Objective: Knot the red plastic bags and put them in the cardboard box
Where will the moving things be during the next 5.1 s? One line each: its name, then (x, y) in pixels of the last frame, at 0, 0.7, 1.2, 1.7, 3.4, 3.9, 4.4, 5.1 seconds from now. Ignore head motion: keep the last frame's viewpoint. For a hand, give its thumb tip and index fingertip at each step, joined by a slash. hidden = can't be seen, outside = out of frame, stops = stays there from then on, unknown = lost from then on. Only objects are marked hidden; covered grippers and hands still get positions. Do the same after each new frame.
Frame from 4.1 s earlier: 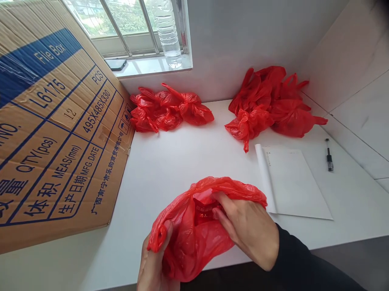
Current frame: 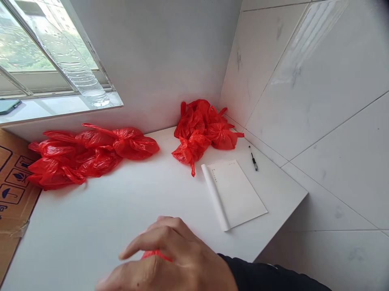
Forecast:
red plastic bag: hidden (148, 277) (156, 283) (131, 270) (43, 225) stops
red plastic bag: (191, 150) (191, 150) (191, 150) (191, 150) (145, 251) (131, 265) (133, 267) outside

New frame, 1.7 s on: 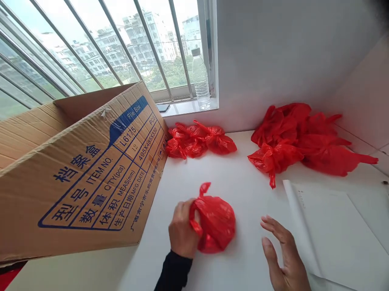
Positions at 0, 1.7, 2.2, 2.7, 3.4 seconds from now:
red plastic bag: (214, 222) (178, 168) stops
red plastic bag: (274, 158) (228, 217) (221, 220) (227, 222) (219, 238)
right hand: (265, 242)/(263, 223) (247, 216)/(247, 217) (248, 224)/(246, 215) (264, 234)/(268, 203) (263, 240)/(267, 231)

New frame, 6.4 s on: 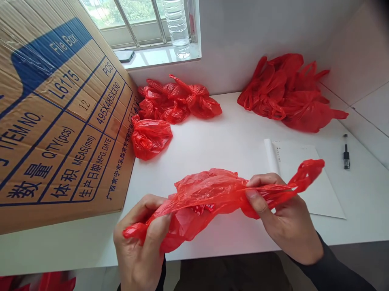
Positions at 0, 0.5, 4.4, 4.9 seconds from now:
red plastic bag: (204, 202) (202, 204) (217, 191) (216, 185)
right hand: (248, 190)/(248, 190) (249, 190)/(250, 187) (228, 192)/(227, 187) (233, 173)/(229, 163)

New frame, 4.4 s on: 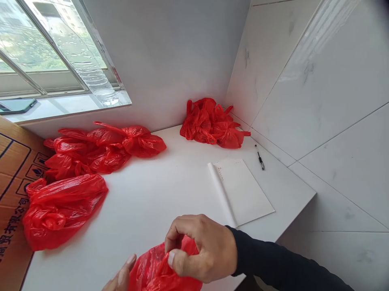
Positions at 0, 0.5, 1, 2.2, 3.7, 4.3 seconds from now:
red plastic bag: (163, 269) (164, 257) hidden (116, 194) stops
red plastic bag: hidden hidden hidden hidden (169, 243) (172, 220)
right hand: (174, 265)/(172, 258) (182, 229)/(179, 215) (199, 209)/(197, 205) (194, 193)/(190, 187) (168, 202)/(161, 196) (133, 155)/(135, 145)

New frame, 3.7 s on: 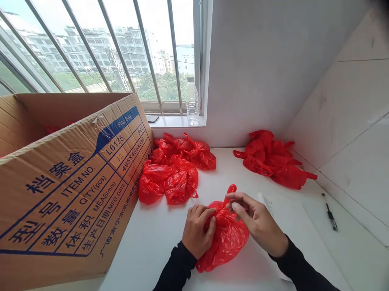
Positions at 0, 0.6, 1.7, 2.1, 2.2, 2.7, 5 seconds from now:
red plastic bag: (224, 234) (224, 219) (219, 261) (233, 271) (234, 271) (233, 271) (241, 276)
left hand: (213, 218)/(218, 212) (210, 217)/(216, 210) (183, 246)/(185, 243) (214, 253)/(214, 241) (209, 249)/(211, 250) (204, 256)/(198, 231) (174, 272)/(173, 246)
right hand: (233, 200)/(225, 195) (196, 156)/(199, 149) (252, 242)/(252, 245) (242, 249)/(236, 240) (244, 244)/(241, 248) (245, 248)/(240, 240) (299, 275)/(303, 271)

